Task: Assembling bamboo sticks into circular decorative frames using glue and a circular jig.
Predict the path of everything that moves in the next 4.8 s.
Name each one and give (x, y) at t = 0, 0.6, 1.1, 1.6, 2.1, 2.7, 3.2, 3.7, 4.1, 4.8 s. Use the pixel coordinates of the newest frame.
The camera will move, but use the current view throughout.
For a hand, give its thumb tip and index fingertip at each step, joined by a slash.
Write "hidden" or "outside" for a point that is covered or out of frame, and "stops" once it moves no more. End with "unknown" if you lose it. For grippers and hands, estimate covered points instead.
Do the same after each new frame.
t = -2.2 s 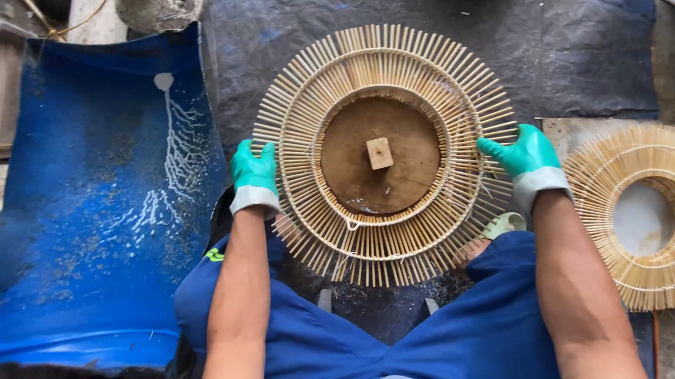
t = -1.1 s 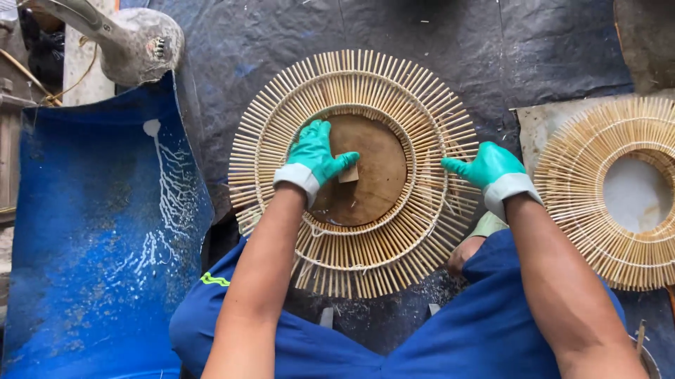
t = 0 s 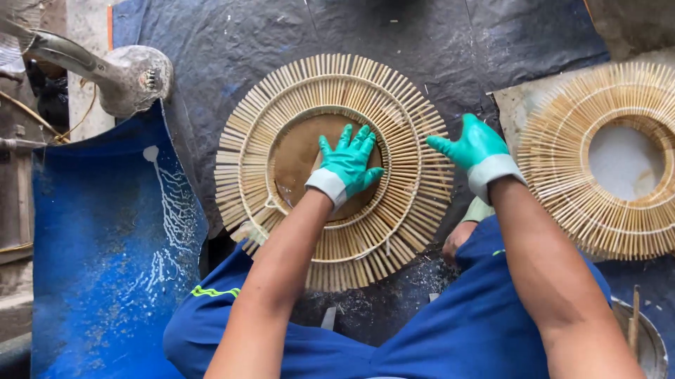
circular bamboo stick frame: (332, 168) (337, 164) (327, 170) (324, 169) (323, 168) (327, 166) (323, 162) (318, 164) (321, 168) (325, 169)
long flat metal blade tool: hidden hidden hidden hidden outside (425, 245) (418, 240) (412, 252) (458, 275) (418, 253)
left hand: (380, 173)/(371, 134) (383, 188)/(386, 141) (348, 213)/(303, 159) (345, 203)/(296, 161) (347, 203)/(296, 163) (344, 206)/(299, 159) (343, 205)/(298, 160) (345, 203)/(296, 165) (342, 208)/(298, 163) (343, 205)/(299, 159)
right hand: (429, 144)/(464, 124) (426, 145)/(451, 136) (605, 316)/(641, 327) (549, 358)/(571, 346) (561, 302)/(570, 269) (435, 219)/(432, 196) (425, 220)/(417, 215) (411, 227)/(404, 223) (450, 242)/(437, 260) (430, 233)/(426, 219)

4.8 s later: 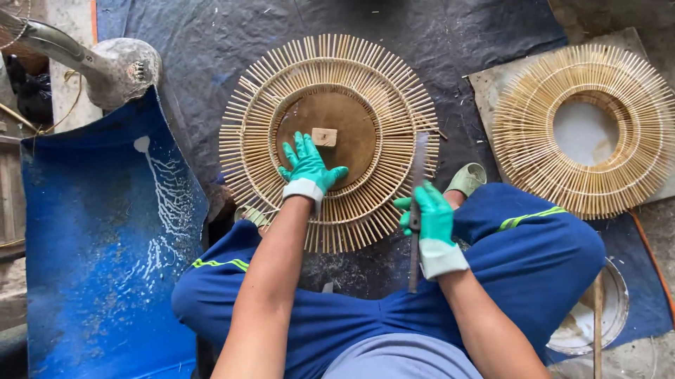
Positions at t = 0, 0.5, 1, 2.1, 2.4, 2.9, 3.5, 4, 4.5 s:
long flat metal blade tool: (417, 213) (439, 218) (449, 228) (417, 212) (420, 217) (446, 244) (446, 245) (447, 241) (409, 193)
right hand: (427, 191)/(422, 182) (443, 199)/(441, 186) (448, 209)/(438, 211) (410, 187)/(404, 187) (415, 198)/(407, 189) (449, 226)/(440, 219) (439, 218)/(432, 217) (443, 218)/(435, 217) (412, 173)/(409, 170)

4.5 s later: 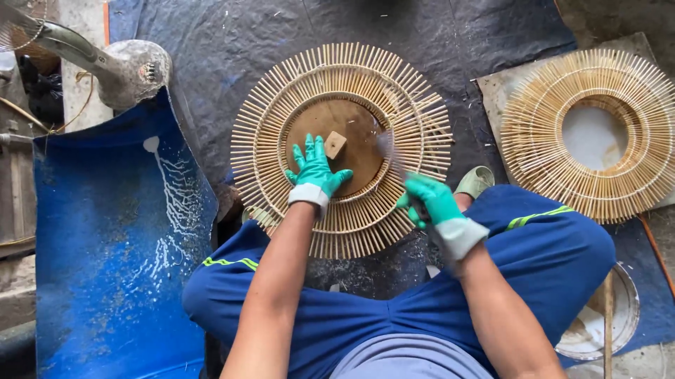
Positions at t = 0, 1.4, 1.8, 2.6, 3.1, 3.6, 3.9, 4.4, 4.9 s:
long flat metal blade tool: (413, 198) (428, 216) (421, 215) (454, 246) (448, 233) (445, 224) (420, 218) (450, 234) (447, 263)
right hand: (417, 178)/(413, 175) (424, 200)/(422, 186) (413, 191)/(408, 191) (446, 219)/(436, 217) (439, 211)/(431, 223) (445, 206)/(441, 195) (415, 197)/(411, 186) (444, 207)/(439, 198) (445, 234)/(436, 230)

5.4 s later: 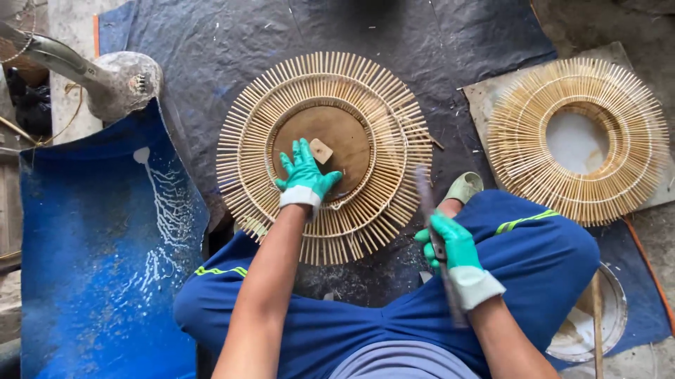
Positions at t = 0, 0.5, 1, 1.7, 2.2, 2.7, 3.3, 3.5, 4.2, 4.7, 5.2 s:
circular bamboo stick frame: (323, 156) (325, 154) (330, 157) (331, 162) (325, 160) (331, 158) (337, 157) (334, 158) (334, 165) (329, 183) (338, 184)
long flat metal blade tool: (439, 246) (435, 247) (591, 263) (410, 212) (406, 223) (581, 255) (546, 274) (545, 280) hidden hidden hidden
left hand: (343, 179)/(304, 138) (342, 179)/(304, 133) (337, 184)/(308, 138) (343, 183)/(314, 137) (351, 173)/(302, 146) (340, 182)/(312, 140) (343, 183)/(315, 145) (344, 184)/(312, 149) (233, 175)/(227, 179) (240, 205)/(236, 204) (303, 120)/(291, 119)
right hand: (442, 218)/(431, 224) (432, 220)/(422, 219) (525, 226)/(524, 205) (405, 190)/(404, 177) (398, 203)/(394, 196) (585, 234)/(583, 212) (539, 294)/(562, 285) (533, 294)/(543, 290) (433, 155)/(434, 160) (389, 102)/(391, 103) (304, 109)/(320, 104)

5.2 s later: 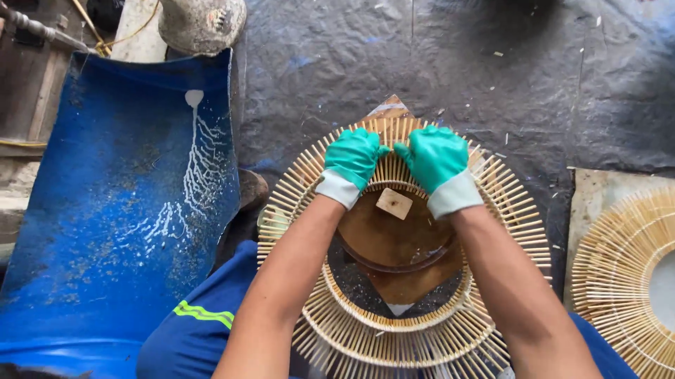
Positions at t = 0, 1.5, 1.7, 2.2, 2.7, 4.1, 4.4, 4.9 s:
circular bamboo stick frame: (399, 256) (409, 273) (407, 271) (424, 254) (429, 237) (408, 260) (415, 260) (416, 255)
left hand: (385, 153)/(370, 146) (375, 161)/(362, 157) (376, 160)/(364, 155) (301, 180)/(285, 174) (293, 197)/(295, 202) (358, 165)/(345, 158) (344, 170)/(354, 156) (357, 168)/(352, 156)
right hand: (395, 148)/(417, 150) (405, 160)/(435, 159) (406, 155)/(438, 158) (570, 250)/(591, 245) (564, 268)/(556, 268) (403, 135)/(427, 135) (422, 147)/(446, 148) (399, 145)/(428, 142)

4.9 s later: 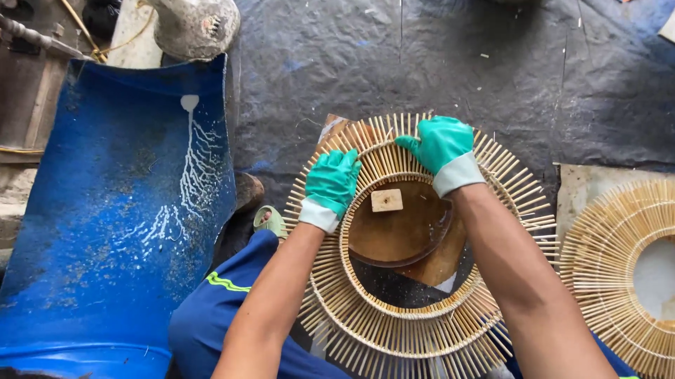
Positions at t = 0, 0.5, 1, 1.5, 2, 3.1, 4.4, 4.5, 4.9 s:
circular bamboo stick frame: (413, 248) (423, 239) (434, 227) (430, 227) (440, 213) (391, 261) (401, 265) stops
left hand: (357, 164)/(353, 152) (338, 158)/(342, 153) (296, 210)/(290, 213) (303, 223)/(303, 232) (319, 240)/(320, 232) (386, 151)/(372, 145) (383, 153)/(366, 146) (384, 150)/(366, 144) (378, 155)/(359, 153)
right hand: (398, 142)/(426, 139) (517, 165)/(540, 143) (565, 278)/(553, 280) (571, 290)/(560, 290) (530, 283)/(510, 285) (460, 139)/(480, 143) (413, 148)/(438, 147) (418, 153)/(446, 154) (416, 147)/(443, 142)

